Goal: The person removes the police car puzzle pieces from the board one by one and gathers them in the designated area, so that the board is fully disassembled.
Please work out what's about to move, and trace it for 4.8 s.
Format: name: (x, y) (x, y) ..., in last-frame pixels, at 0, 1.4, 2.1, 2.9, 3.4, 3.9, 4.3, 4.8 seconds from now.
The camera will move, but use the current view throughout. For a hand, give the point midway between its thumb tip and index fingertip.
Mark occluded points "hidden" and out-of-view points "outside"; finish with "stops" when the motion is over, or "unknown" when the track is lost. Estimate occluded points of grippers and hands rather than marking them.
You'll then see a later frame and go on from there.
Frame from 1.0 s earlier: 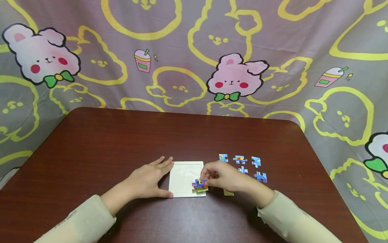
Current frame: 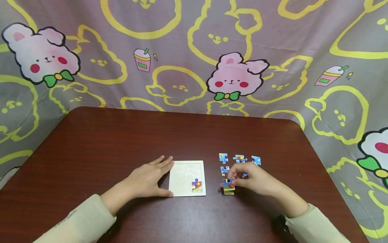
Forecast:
blue and yellow puzzle edge piece with side tabs: (228, 185) (248, 189) (247, 190) stops
right hand: (230, 183) (250, 187) (249, 187) (242, 180) (216, 177) (198, 183) (195, 186) (195, 187)

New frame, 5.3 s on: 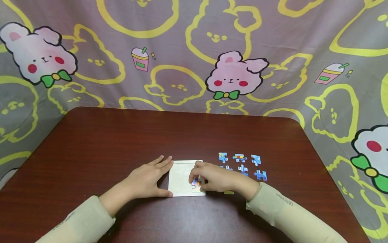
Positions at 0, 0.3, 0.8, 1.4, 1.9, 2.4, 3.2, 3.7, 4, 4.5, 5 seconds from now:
blue and yellow puzzle corner piece with red wheel: (196, 186) (197, 186) (196, 185) (196, 185) (201, 183) (209, 181) (233, 181) (252, 182) (260, 183) (266, 185) (266, 188)
right hand: (195, 187) (195, 187) (193, 187) (193, 186) (198, 184) (206, 182) (231, 181) (249, 182) (257, 182) (264, 184) (264, 187)

